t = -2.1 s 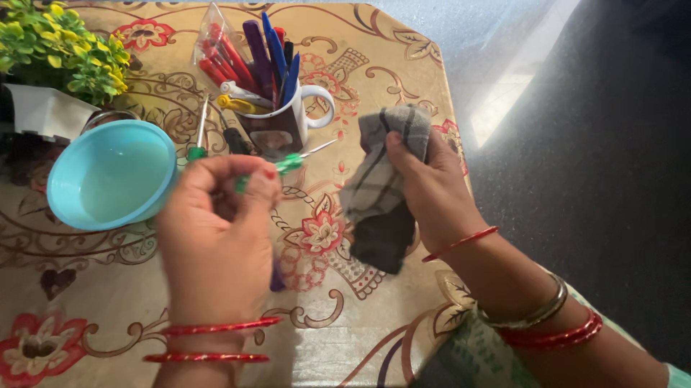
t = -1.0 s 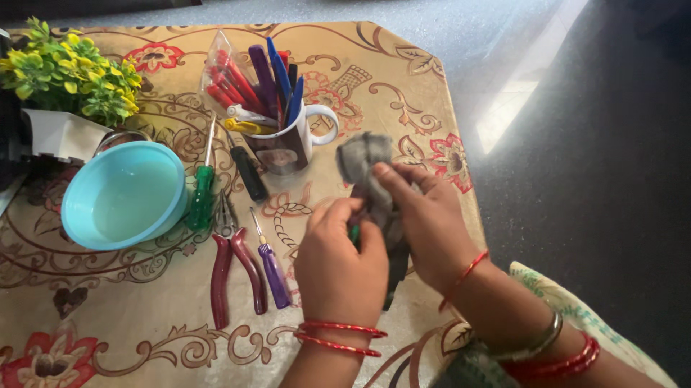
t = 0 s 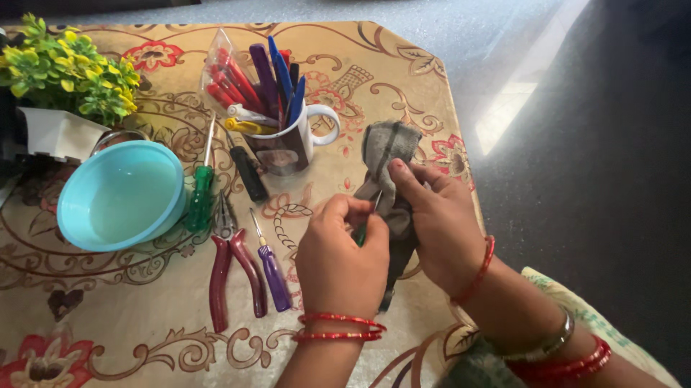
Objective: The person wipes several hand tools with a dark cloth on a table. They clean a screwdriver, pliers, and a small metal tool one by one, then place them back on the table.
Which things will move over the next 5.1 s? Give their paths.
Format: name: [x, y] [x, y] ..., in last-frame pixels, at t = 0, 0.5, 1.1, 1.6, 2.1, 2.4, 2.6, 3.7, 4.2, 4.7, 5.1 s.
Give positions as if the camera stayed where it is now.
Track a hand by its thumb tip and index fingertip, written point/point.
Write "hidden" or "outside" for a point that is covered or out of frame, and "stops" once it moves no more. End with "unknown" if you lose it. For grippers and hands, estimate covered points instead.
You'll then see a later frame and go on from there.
dark checked cloth: [389, 194] [384, 199] [388, 200] [384, 211] [393, 207] [386, 209] [397, 207] [384, 219] [369, 234] [387, 198] [382, 241]
small green screwdriver: [364, 227] [363, 228] [363, 229] hidden hidden hidden hidden hidden hidden hidden [332, 233]
left hand: [376, 215]/[366, 209] [370, 213]/[365, 213] [381, 212]/[368, 215] [355, 200]/[351, 206] [382, 208]/[378, 206] [355, 188]/[359, 205] [381, 203]/[376, 208] [352, 195]/[354, 195] [329, 192]/[334, 188] [357, 194]/[353, 181] [343, 202]/[344, 185]
right hand: [398, 165]/[380, 169] [393, 175]/[377, 179] [394, 166]/[377, 172] [390, 188]/[377, 186] [402, 178]/[389, 178] [394, 185]/[383, 184] [397, 168]/[385, 173] [383, 203]/[375, 196] [361, 212]/[354, 202] [382, 203]/[368, 197] [378, 204]/[368, 199]

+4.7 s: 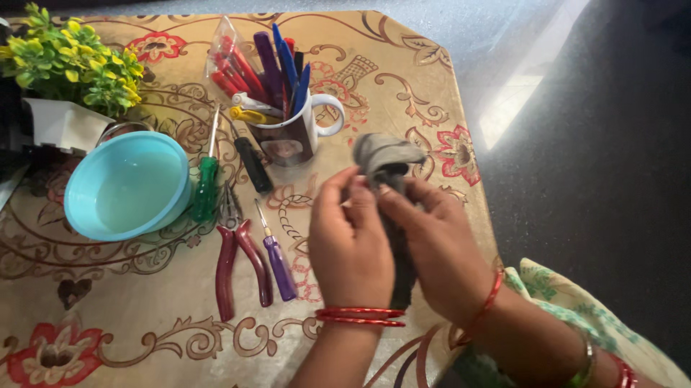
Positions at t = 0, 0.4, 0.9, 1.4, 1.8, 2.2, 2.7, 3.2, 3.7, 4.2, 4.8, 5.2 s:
dark checked cloth: [389, 189] [384, 231] [361, 195] [390, 174] [392, 174] [395, 160] [390, 198] [398, 195] [378, 222] [359, 213] [347, 240] [358, 235]
small green screwdriver: hidden [338, 223] [352, 203] [365, 185] [376, 202] [388, 202] [378, 191] [382, 192] [366, 182] [344, 170] [319, 182] [339, 180]
left hand: [359, 184]/[355, 171] [345, 193]/[346, 176] [339, 195]/[348, 175] [357, 191]/[361, 168] [371, 215]/[382, 192] [375, 204]/[377, 198] [363, 190]/[362, 213] [375, 200]/[376, 207] [339, 186]/[344, 190] [320, 175]/[321, 169] [291, 170]/[298, 168] [314, 176]/[319, 172]
right hand: [384, 193]/[370, 188] [380, 194]/[370, 189] [360, 204]/[364, 195] [383, 185]/[388, 176] [388, 181]/[388, 166] [398, 152]/[398, 141] [389, 179]/[387, 168] [396, 158]/[398, 157] [378, 196]/[372, 181] [349, 206]/[353, 193] [342, 236]/[355, 216] [352, 238]/[360, 233]

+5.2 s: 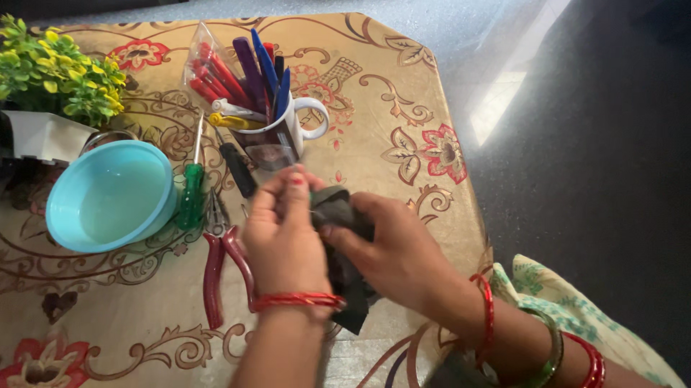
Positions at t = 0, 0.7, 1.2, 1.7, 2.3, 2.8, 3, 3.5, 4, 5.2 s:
dark checked cloth: [342, 237] [370, 254] [368, 264] [367, 262] [353, 268] [364, 243] [370, 237] [399, 202] [397, 205] [355, 222]
small green screwdriver: [304, 183] [327, 199] [320, 202] [323, 205] [312, 193] stops
purple screwdriver: [263, 257] [263, 257] [263, 257] [263, 257] [282, 232] [300, 207] [333, 221] [360, 215] [379, 204] [326, 198]
left hand: [296, 179]/[302, 174] [339, 202]/[330, 171] [316, 211]/[309, 180] [315, 201]/[305, 171] [258, 229]/[247, 224] [310, 184]/[308, 171] [348, 205]/[339, 194] [376, 204]/[364, 201] [387, 199]/[376, 209] [302, 168]/[327, 159]
right hand: [336, 241]/[345, 235] [368, 224]/[381, 220] [369, 241]/[384, 197] [365, 237]/[376, 204] [352, 251]/[362, 224] [359, 188]/[341, 194] [359, 186]/[341, 195] [400, 165]/[388, 164] [403, 147]/[390, 156] [341, 208]/[326, 219]

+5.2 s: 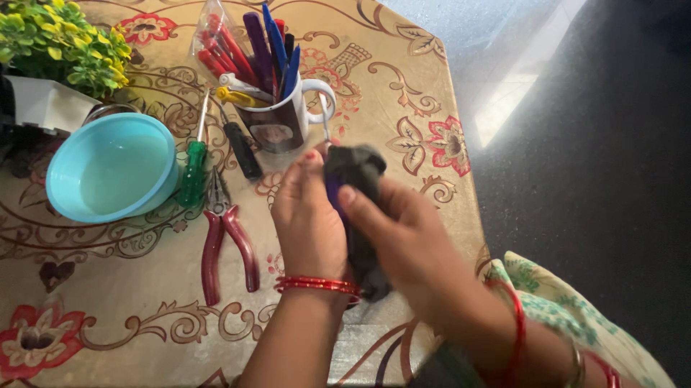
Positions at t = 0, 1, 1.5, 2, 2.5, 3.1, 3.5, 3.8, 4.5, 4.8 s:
dark checked cloth: [361, 210] [359, 201] [352, 187] [390, 186] [380, 192] [363, 203] [358, 207] [344, 209] [345, 217] [357, 218]
purple screwdriver: [334, 183] [334, 185] [329, 165] [351, 182] [338, 191] [334, 176] [330, 196] [314, 165] [316, 161] [326, 155]
left hand: [309, 153]/[335, 146] [316, 154]/[342, 152] [310, 154]/[329, 152] [364, 175]/[353, 160] [356, 166]/[350, 174] [321, 162]/[331, 160] [307, 155]/[322, 157] [283, 155]/[311, 147] [290, 150]/[313, 154] [311, 162]/[329, 152]
right hand: [347, 195]/[332, 206] [352, 213]/[337, 214] [349, 216]/[338, 214] [388, 157]/[379, 156] [377, 161]/[365, 163] [349, 196]/[344, 203] [341, 193]/[326, 189] [331, 220]/[321, 216] [332, 219]/[322, 226] [337, 203]/[326, 204]

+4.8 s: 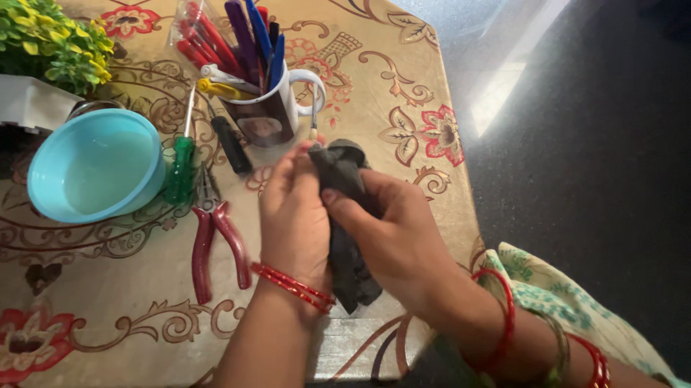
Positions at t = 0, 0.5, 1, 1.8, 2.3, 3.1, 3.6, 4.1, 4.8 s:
dark checked cloth: [348, 210] [335, 215] [352, 237] [356, 244] [360, 222] [350, 213] [346, 220] [348, 219] [355, 192]
purple screwdriver: [314, 145] [298, 156] [315, 166] [302, 165] [296, 171] stops
red-handled pliers: [213, 224] [213, 224] [213, 224] [213, 224] [213, 224] [222, 217] [265, 222] [288, 197] [335, 214]
left hand: [300, 153]/[319, 144] [269, 154]/[299, 155] [318, 186]/[301, 151] [312, 198]/[292, 154] [328, 161]/[332, 166] [261, 204]/[222, 193] [289, 231]/[221, 197] [305, 194]/[278, 184] [330, 170]/[341, 183]
right hand: [327, 195]/[316, 197] [322, 229]/[310, 226] [335, 215]/[331, 217] [340, 221]/[337, 226] [376, 174]/[360, 178] [345, 166]/[333, 172] [329, 190]/[323, 185] [333, 190]/[324, 181] [357, 182]/[344, 171]

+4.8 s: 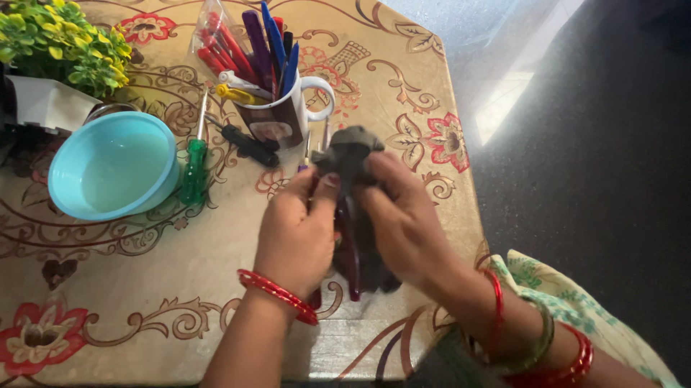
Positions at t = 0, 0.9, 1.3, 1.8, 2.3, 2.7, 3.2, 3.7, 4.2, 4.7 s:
dark checked cloth: [358, 199] [348, 166] [359, 129] [386, 99] [336, 141] [363, 104] [360, 113] [335, 187] [352, 191] [338, 192]
red-handled pliers: [340, 221] [340, 183] [352, 160] [388, 182] [331, 151] [368, 183] [352, 180] [281, 158] [277, 150] [289, 128]
left hand: [335, 177]/[345, 190] [327, 167]/[327, 128] [340, 141]/[342, 126] [367, 128]/[369, 105] [341, 131]/[346, 109] [348, 142]/[349, 128] [330, 146]/[332, 129] [253, 132]/[263, 117] [288, 135]/[276, 115] [288, 128]/[281, 101]
right hand: [361, 189]/[348, 178] [367, 194]/[354, 179] [378, 146]/[362, 122] [398, 133]/[380, 122] [351, 170]/[344, 158] [373, 139]/[365, 137] [361, 147]/[346, 137] [322, 199]/[324, 192] [321, 179]/[320, 155] [322, 206]/[316, 177]

